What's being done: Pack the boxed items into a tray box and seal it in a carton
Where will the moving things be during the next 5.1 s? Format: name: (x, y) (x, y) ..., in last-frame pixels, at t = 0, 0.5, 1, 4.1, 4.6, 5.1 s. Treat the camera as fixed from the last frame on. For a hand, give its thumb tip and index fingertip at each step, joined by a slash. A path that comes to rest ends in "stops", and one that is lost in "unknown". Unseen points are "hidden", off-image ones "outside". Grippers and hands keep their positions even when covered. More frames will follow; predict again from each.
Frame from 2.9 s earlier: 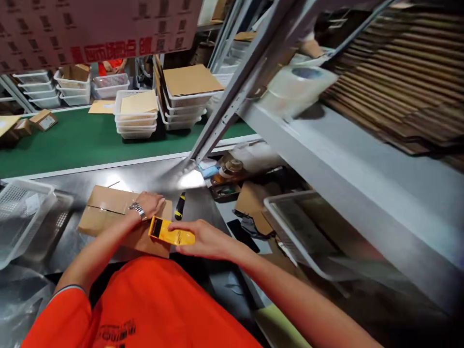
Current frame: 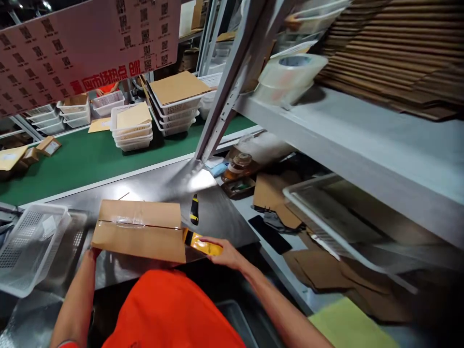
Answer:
brown cardboard carton: hidden (131, 200) (133, 184) hidden hidden (112, 207)
yellow tape dispenser with clear tape roll: (202, 244) (183, 215) (178, 208) (174, 243) (166, 231) hidden
right hand: (209, 258)/(198, 243) (185, 212)/(181, 207) (184, 201)/(180, 203) (180, 254)/(172, 239) (174, 236)/(165, 224) unknown

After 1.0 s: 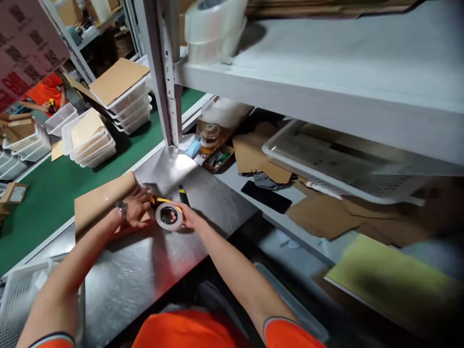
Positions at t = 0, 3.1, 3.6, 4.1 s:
brown cardboard carton: (109, 208) hidden hidden (91, 249)
yellow tape dispenser with clear tape roll: (167, 211) (174, 255) (161, 245) hidden
right hand: (170, 202)/(168, 205) (184, 267)/(171, 250) (170, 250)/(158, 237) unknown

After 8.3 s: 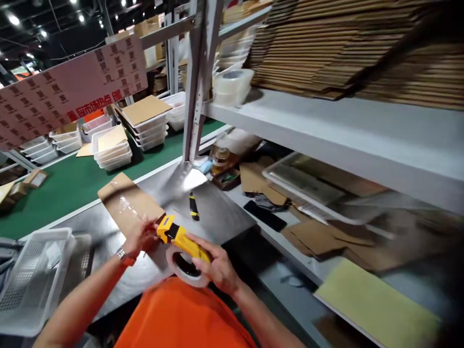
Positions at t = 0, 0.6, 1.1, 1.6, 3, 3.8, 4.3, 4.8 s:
brown cardboard carton: (132, 211) (132, 211) (136, 206) (133, 205) (131, 224) (131, 226) (133, 224) (129, 232)
yellow tape dispenser with clear tape roll: (183, 245) (158, 237) (166, 239) (165, 246) (214, 244) (195, 229) (157, 247) (168, 252)
left hand: (153, 211)/(159, 219) (126, 195)/(127, 202) (114, 172)/(109, 174) (161, 206)/(161, 195) (148, 249)/(148, 239) (130, 236)/(131, 220) unknown
right hand: (192, 257)/(184, 235) (160, 254)/(158, 235) (168, 252)/(165, 236) (168, 259)/(164, 247) (212, 243)/(208, 236) (197, 236)/(189, 224) (166, 263)/(155, 243) unknown

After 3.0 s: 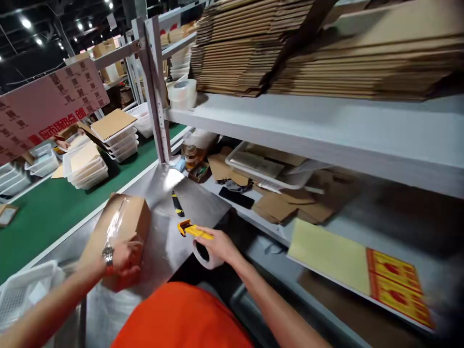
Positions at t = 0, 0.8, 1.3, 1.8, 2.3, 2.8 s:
brown cardboard carton: (118, 240) (118, 241) (118, 239) (118, 249) (114, 237) (130, 226)
yellow tape dispenser with clear tape roll: (199, 238) (177, 228) (146, 257) (158, 259) (168, 260) hidden
left hand: (140, 262)/(139, 250) (118, 253)/(117, 236) unknown
right hand: (197, 237)/(192, 231) (180, 234)/(171, 225) (157, 270)/(144, 253) unknown

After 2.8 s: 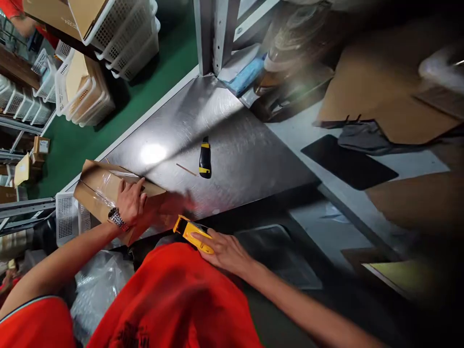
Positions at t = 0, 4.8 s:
brown cardboard carton: (116, 198) (129, 184)
left hand: (144, 193)/(145, 180) (238, 288)/(224, 264)

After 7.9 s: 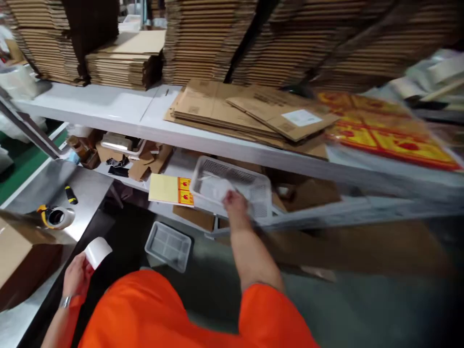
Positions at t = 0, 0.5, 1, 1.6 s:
white shipping label: hidden (97, 245) (14, 248) (7, 241)

